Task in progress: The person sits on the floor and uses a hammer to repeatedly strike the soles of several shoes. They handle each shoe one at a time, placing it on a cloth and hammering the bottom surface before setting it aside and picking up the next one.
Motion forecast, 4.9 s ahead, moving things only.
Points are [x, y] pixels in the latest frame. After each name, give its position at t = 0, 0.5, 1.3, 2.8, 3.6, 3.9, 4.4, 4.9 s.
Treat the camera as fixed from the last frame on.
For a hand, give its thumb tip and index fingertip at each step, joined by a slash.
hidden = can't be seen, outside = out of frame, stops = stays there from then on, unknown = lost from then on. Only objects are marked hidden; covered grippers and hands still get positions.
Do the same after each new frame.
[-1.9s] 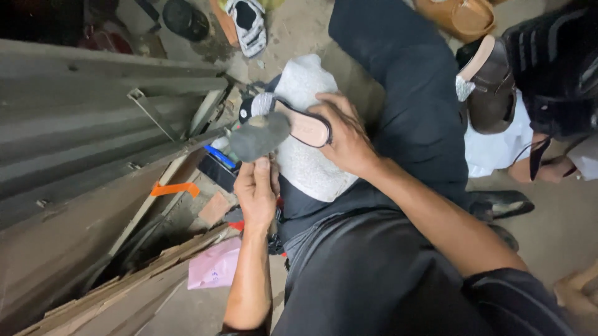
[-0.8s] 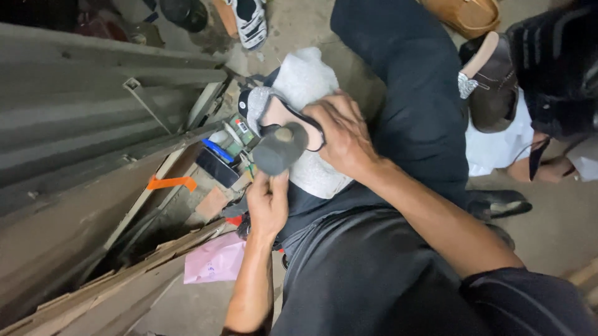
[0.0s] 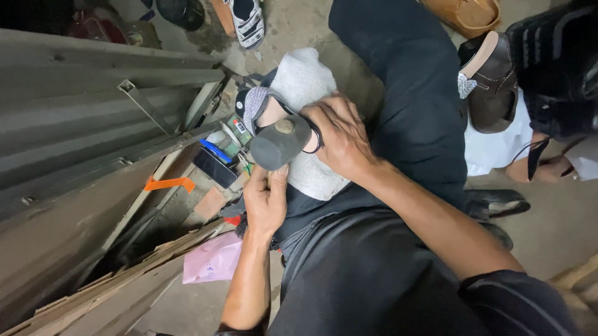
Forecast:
rubber mallet with wooden handle: [279, 145] [277, 139] [269, 138] [258, 153] [297, 180] [293, 180] [290, 170] [299, 175]
black heeled sandal with sparkly strap: [275, 114] [272, 112] [279, 114] [282, 117] [293, 143] [290, 129] [314, 133] [307, 138]
left hand: [277, 166]/[283, 168] [274, 162]/[283, 169] [270, 163]/[277, 171] [269, 173]/[275, 186] [296, 197]/[297, 203] [295, 197]/[298, 186] [294, 193]/[297, 170] [307, 193]/[303, 186]
right hand: [304, 128]/[300, 116] [305, 130]/[301, 117] [304, 129]/[303, 117] [309, 131]/[303, 117] [313, 176]/[320, 157] [317, 168]/[319, 149] [327, 164]/[339, 156] [324, 166]/[333, 159]

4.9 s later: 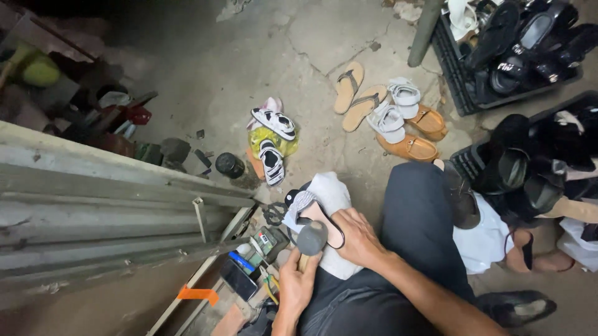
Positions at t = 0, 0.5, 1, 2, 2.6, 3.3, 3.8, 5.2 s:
rubber mallet with wooden handle: [311, 241] [312, 220] [306, 216] [303, 205] [291, 189] [289, 204] [287, 206] [280, 225]
black heeled sandal with sparkly strap: [315, 215] [321, 205] [320, 206] [317, 205] [327, 205] [335, 207] [317, 197] [303, 188]
left hand: [318, 254]/[315, 252] [320, 233]/[312, 240] [310, 231]/[305, 241] [304, 217]/[304, 217] [293, 198]/[291, 196] [293, 216]/[293, 227] [295, 216]/[295, 221] [289, 234]/[301, 254]
right hand: [328, 234]/[335, 229] [334, 227]/[334, 214] [334, 227]/[331, 207] [332, 221]/[328, 209] [344, 227]/[347, 212] [351, 227]/[353, 214] [332, 217]/[334, 203] [311, 200]/[316, 195]

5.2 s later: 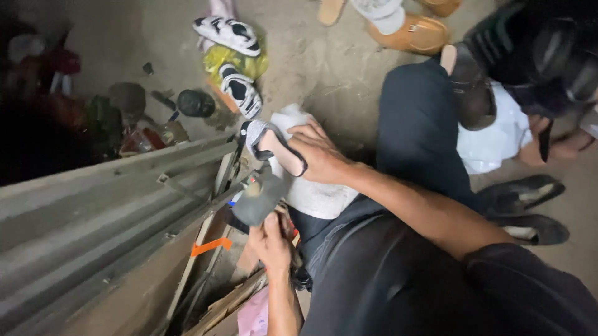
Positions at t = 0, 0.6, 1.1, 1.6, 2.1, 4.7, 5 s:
rubber mallet with wooden handle: [258, 199] [274, 167] [228, 185] [252, 202] [237, 253] hidden [278, 172]
black heeled sandal with sparkly strap: [274, 147] [274, 144] [284, 153] [266, 177] [244, 234] hidden hidden
black heeled sandal with sparkly strap: [448, 59] [448, 59] [448, 59] hidden hidden [454, 83] [474, 85]
left hand: [271, 208]/[289, 224] [281, 182]/[283, 194] [238, 200]/[262, 219] [274, 221]/[269, 218] [260, 262]/[250, 256] unknown
right hand: [287, 161]/[293, 153] [295, 170]/[299, 157] [305, 175]/[302, 155] [311, 213]/[294, 186] [284, 194]/[273, 179] [433, 106]/[440, 91] [464, 92]/[476, 95]

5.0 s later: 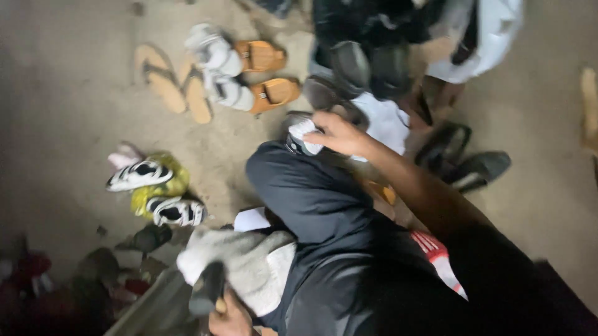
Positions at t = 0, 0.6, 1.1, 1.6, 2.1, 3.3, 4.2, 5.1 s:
rubber mallet with wooden handle: [208, 288] [190, 310] [186, 300] [186, 311] [186, 303] [188, 316] [224, 306] [219, 323]
black heeled sandal with sparkly strap: [304, 135] [222, 290] [221, 285] [225, 289] [232, 278] [205, 305] [198, 299] [219, 288]
left hand: [224, 284]/[230, 298] [218, 298]/[221, 318] [216, 292]/[215, 304] [216, 299]/[216, 311] [217, 294]/[215, 305] [195, 330]/[213, 330] [233, 326]/[245, 335] [231, 331]/outside
right hand: [305, 140]/[317, 135] [232, 293]/[228, 284] [235, 279]/[225, 269] [237, 274]/[230, 271] [238, 275]/[219, 251] [235, 282]/[215, 278] [239, 276]/[216, 274] [251, 279]/[230, 273]

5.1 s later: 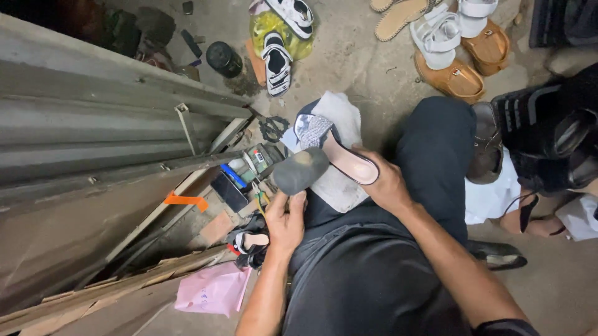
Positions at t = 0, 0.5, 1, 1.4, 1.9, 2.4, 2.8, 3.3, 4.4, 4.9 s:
rubber mallet with wooden handle: [300, 173] [297, 157] [293, 128] [302, 135] [278, 121] [294, 124] [280, 114] [285, 105] [277, 113] [270, 137]
black heeled sandal with sparkly strap: [337, 151] [358, 160] [360, 150] [360, 144] [360, 134] [340, 129] [335, 136] [336, 141] [323, 134] [321, 126]
left hand: [304, 189]/[299, 206] [296, 176]/[293, 181] [292, 152]/[292, 149] [302, 153]/[294, 139] [278, 141]/[281, 143] [295, 145]/[292, 134] [284, 137]/[278, 121] [281, 121]/[288, 139] [280, 134]/[288, 137] [282, 157]/[286, 168]
right hand: [352, 174]/[351, 151] [376, 190]/[379, 164] [382, 175]/[379, 148] [376, 168]/[395, 124] [361, 148]/[376, 120] [328, 187]/[325, 168] [332, 168]/[322, 154] [336, 170]/[325, 158] [328, 143]/[330, 159] [329, 134]/[324, 146]

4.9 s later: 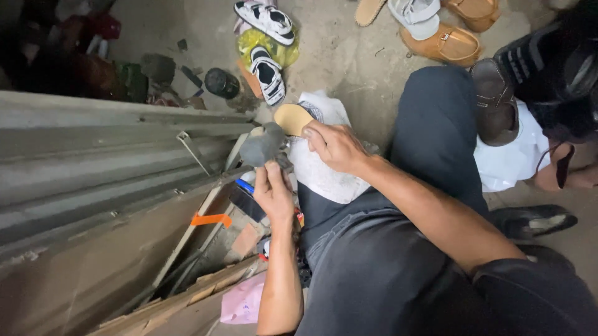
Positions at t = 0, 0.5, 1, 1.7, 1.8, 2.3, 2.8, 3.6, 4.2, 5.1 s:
rubber mallet with wooden handle: [263, 146] [285, 142] [283, 146] [283, 150] [292, 150] [293, 143] [275, 146] [276, 138] [290, 149] [257, 148]
black heeled sandal with sparkly strap: [301, 124] [295, 123] [298, 115] [296, 113] [297, 112] [300, 112] [301, 138] [307, 139] [319, 135] [298, 149]
left hand: [277, 162]/[284, 171] [289, 158]/[287, 153] [292, 160]/[293, 159] [293, 168]/[294, 164] [299, 165]/[299, 158] [295, 163]/[296, 160] [285, 165]/[288, 164] [280, 157]/[278, 149] [285, 173]/[281, 164] [261, 173]/[268, 177]
right hand: [310, 130]/[310, 143] [313, 114]/[308, 111] [317, 94]/[306, 93] [325, 94]/[312, 93] [324, 96]/[312, 94] [326, 95]/[312, 99] [311, 135]/[315, 145] [320, 150]/[329, 128] [337, 120]/[347, 102] [295, 126]/[294, 99]

